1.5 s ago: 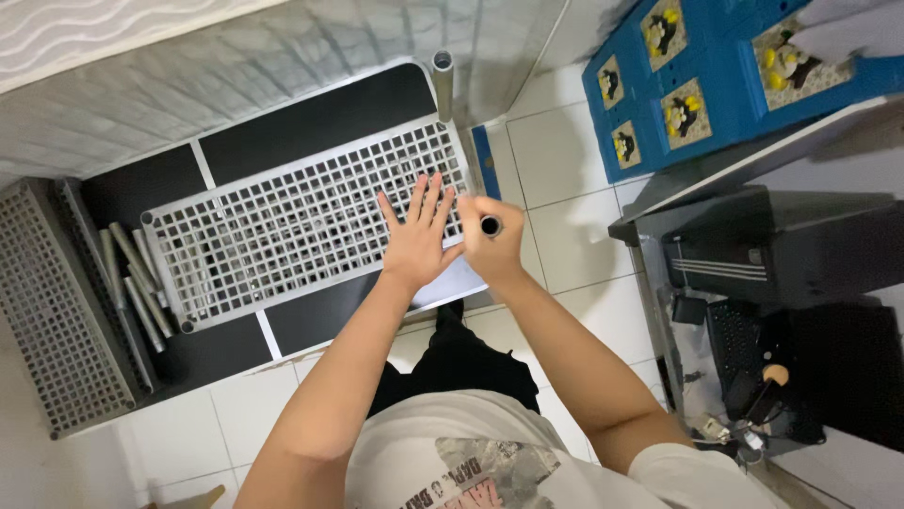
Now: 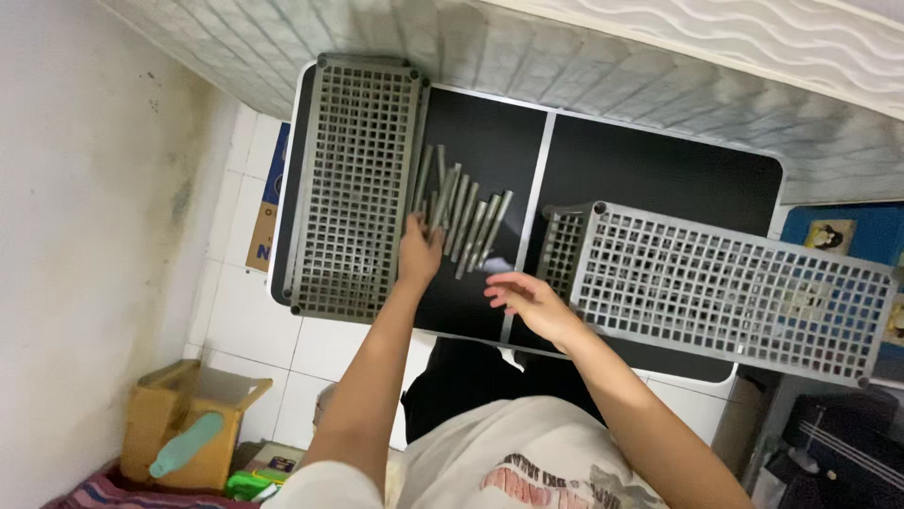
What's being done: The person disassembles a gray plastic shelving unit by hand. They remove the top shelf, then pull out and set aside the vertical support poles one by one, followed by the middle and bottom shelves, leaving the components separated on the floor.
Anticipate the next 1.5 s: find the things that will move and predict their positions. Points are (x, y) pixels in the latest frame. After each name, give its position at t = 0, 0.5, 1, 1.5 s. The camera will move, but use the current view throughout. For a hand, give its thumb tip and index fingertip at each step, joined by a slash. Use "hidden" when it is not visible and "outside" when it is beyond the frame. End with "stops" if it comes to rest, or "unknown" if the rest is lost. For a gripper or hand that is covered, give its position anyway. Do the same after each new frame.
gray plastic support pole: (442, 202) (431, 184) (465, 159) (465, 159)
left hand: (438, 229)/(423, 214) (428, 220)/(411, 204) (616, 232)/(609, 214) (783, 296)/(787, 228)
right hand: (503, 294)/(490, 283) (516, 288)/(501, 278) (725, 283)/(716, 273) (896, 245)/outside

